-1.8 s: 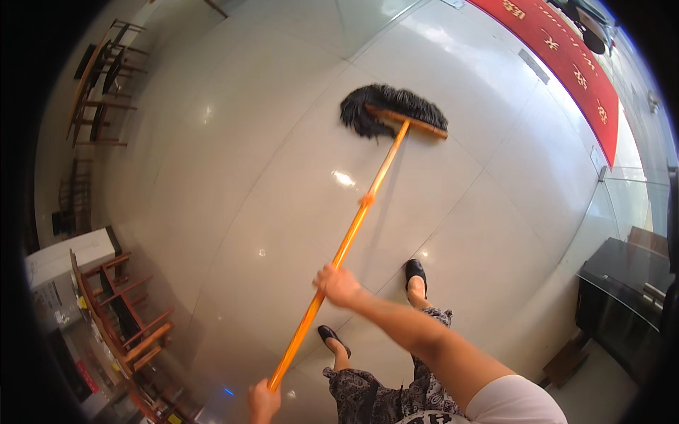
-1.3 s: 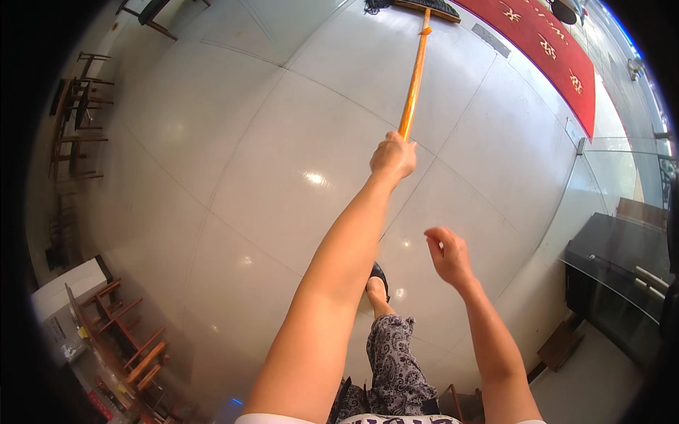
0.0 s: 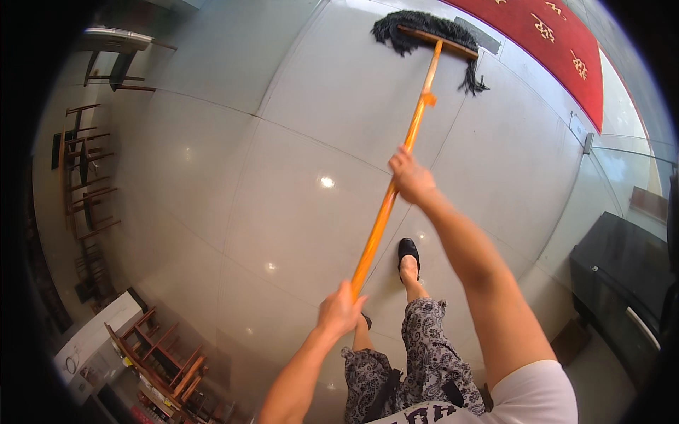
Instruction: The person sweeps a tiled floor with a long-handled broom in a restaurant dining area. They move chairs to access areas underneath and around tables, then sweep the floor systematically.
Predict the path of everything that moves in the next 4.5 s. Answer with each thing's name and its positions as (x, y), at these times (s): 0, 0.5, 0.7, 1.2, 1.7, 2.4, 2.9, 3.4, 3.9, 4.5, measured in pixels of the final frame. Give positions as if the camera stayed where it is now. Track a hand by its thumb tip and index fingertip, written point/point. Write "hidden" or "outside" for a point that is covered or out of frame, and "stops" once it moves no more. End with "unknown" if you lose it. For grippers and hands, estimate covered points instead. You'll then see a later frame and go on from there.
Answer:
black string mop with orange handle: (422, 106) (435, 163) (413, 225) (522, 134) (494, 178) (541, 158) (464, 267) (462, 288) (569, 196) (421, 309)
left hand: (366, 297)/(349, 293) (353, 374)/(340, 371) outside (428, 271)/(413, 263) (373, 367)/(356, 365) (489, 269)/(478, 262) outside outside (502, 318)/(488, 319) outside
right hand: (402, 180)/(394, 167) (388, 282)/(389, 279) (338, 374)/(341, 374) (479, 184)/(476, 177) (424, 274)/(425, 269) (517, 184)/(516, 181) (378, 366)/(378, 363) (393, 375)/(392, 373) (530, 229)/(528, 227) outside

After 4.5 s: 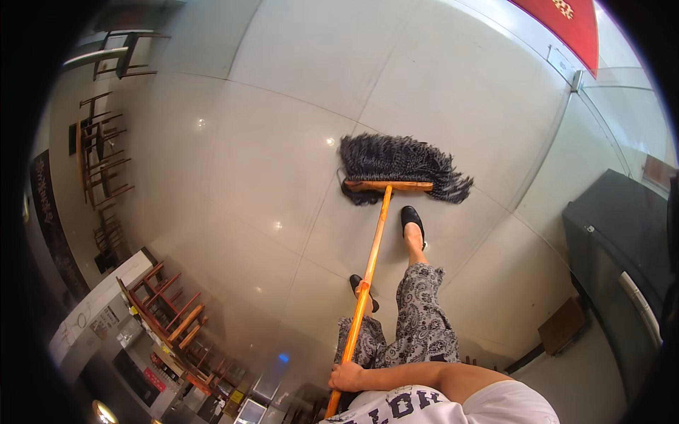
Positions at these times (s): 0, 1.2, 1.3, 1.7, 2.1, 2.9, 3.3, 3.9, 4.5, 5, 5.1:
black string mop with orange handle: (376, 244) (342, 251) (345, 254) (243, 227) (258, 227) (334, 239) (307, 176) (366, 313) (440, 269) (377, 340) (359, 355)
left hand: outside (377, 422)/(380, 423) outside (318, 338)/(322, 342) (340, 334)/(344, 337) (363, 412)/(362, 411) (359, 327)/(355, 326) outside (388, 372)/(380, 367) (325, 398)/(324, 396) (310, 413)/(309, 412)
right hand: (338, 382)/(339, 382) (360, 368)/(362, 367) (368, 380)/(370, 378) (291, 265)/(290, 262) (307, 265)/(305, 261) (353, 351)/(352, 349) (353, 228)/(352, 228) (332, 400)/(332, 397) (423, 297)/(422, 297) (364, 339)/(363, 338) (346, 358)/(344, 357)

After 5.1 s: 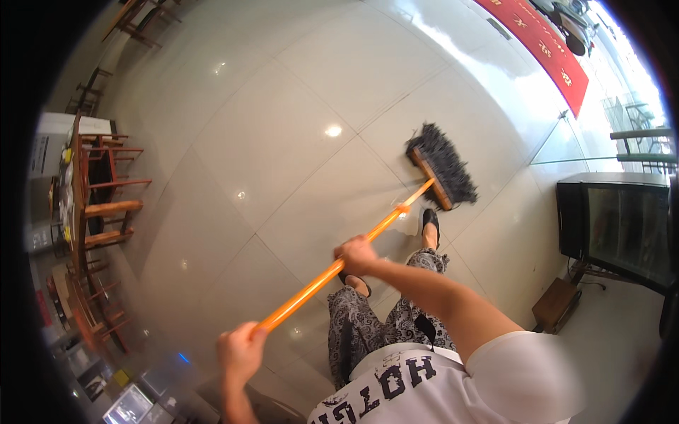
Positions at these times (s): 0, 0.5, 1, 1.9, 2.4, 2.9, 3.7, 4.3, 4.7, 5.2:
black string mop with orange handle: (399, 212) (196, 305) (194, 266) (204, 134) (218, 174) (258, 166) (287, 148) (261, 228) (323, 211) (280, 325)
left hand: (261, 330)/(256, 333) (167, 423)/(158, 415) outside (221, 248)/(228, 258) (176, 345)/(183, 360) (161, 320)/(166, 334) (172, 272)/(170, 275) (136, 311)/(136, 318) (174, 261)/(175, 255) (128, 225)/(128, 222)
right hand: (341, 260)/(337, 261) (207, 347)/(199, 348) (208, 336)/(208, 340) (234, 172)/(234, 174) (214, 263)/(214, 260) (220, 248)/(221, 246) (243, 207)/(245, 206) (191, 278)/(191, 277) (280, 208)/(279, 208) (270, 264)/(267, 264)

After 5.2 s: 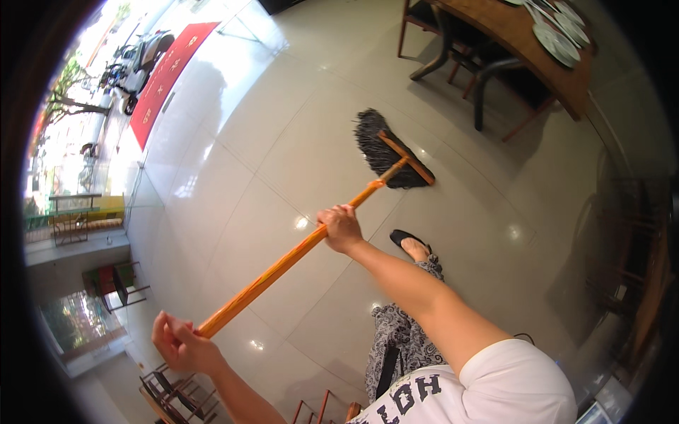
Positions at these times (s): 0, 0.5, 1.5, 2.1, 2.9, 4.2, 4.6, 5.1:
black string mop with orange handle: (367, 192) (514, 279) (445, 336) (336, 360) (391, 390) (473, 420) (417, 411) (360, 342)
left hand: (167, 319)/(162, 314) (397, 260)/(407, 246) (347, 409)/(351, 411) outside (472, 421)/(474, 418) outside outside (433, 380)/(432, 375)
right hand: (323, 223)/(323, 226) (456, 269)/(459, 272) (411, 338)/(414, 338) (370, 372)/(369, 371) (421, 374)/(421, 376) (499, 404)/(500, 404) (444, 401)/(443, 401) (390, 328)/(389, 329)

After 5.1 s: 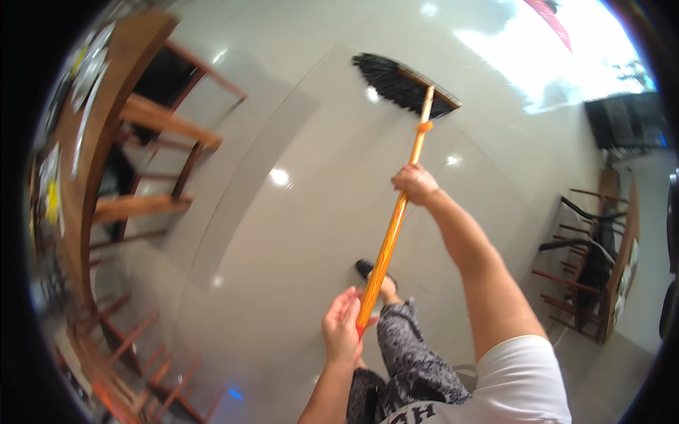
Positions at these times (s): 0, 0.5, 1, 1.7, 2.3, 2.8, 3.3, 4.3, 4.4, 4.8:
black string mop with orange handle: (420, 138) (453, 244) (352, 355) (428, 250) (515, 281) outside outside (365, 417) (368, 395) (413, 306)
left hand: (348, 304)/(353, 296) (342, 384)/(347, 388) outside outside outside outside outside outside outside (315, 415)/(312, 407)
right hand: (400, 194)/(398, 192) (396, 286)/(396, 285) (320, 420)/(320, 418) (376, 302)/(375, 299) (441, 268)/(441, 271) (430, 388)/(428, 390) outside (303, 381)/(303, 382) (304, 369)/(302, 369) (373, 313)/(371, 311)

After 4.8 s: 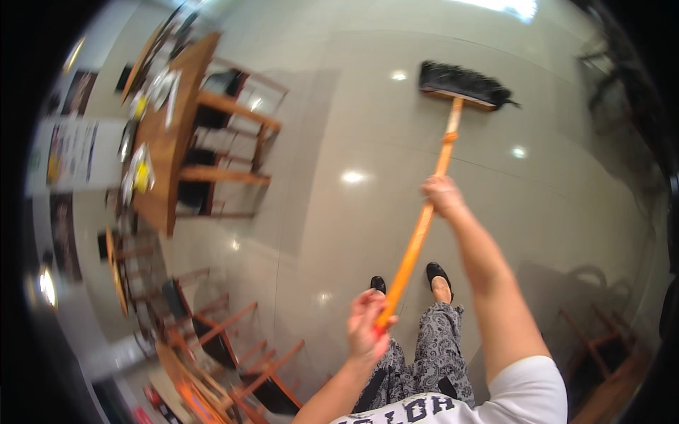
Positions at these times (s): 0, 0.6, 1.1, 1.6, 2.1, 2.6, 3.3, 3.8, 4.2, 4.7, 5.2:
black string mop with orange handle: (448, 146) (410, 255) (335, 422) outside (337, 376) (379, 346) outside outside outside outside (301, 423)
left hand: (374, 305)/(369, 293) (337, 399)/(338, 391) outside outside outside outside outside outside outside outside outside
right hand: (434, 201)/(431, 197) (410, 286)/(405, 285) outside outside (332, 389)/(336, 386) (343, 343)/(341, 344) (394, 422)/(393, 423) outside outside (319, 405)/(320, 407) (317, 392)/(316, 394)

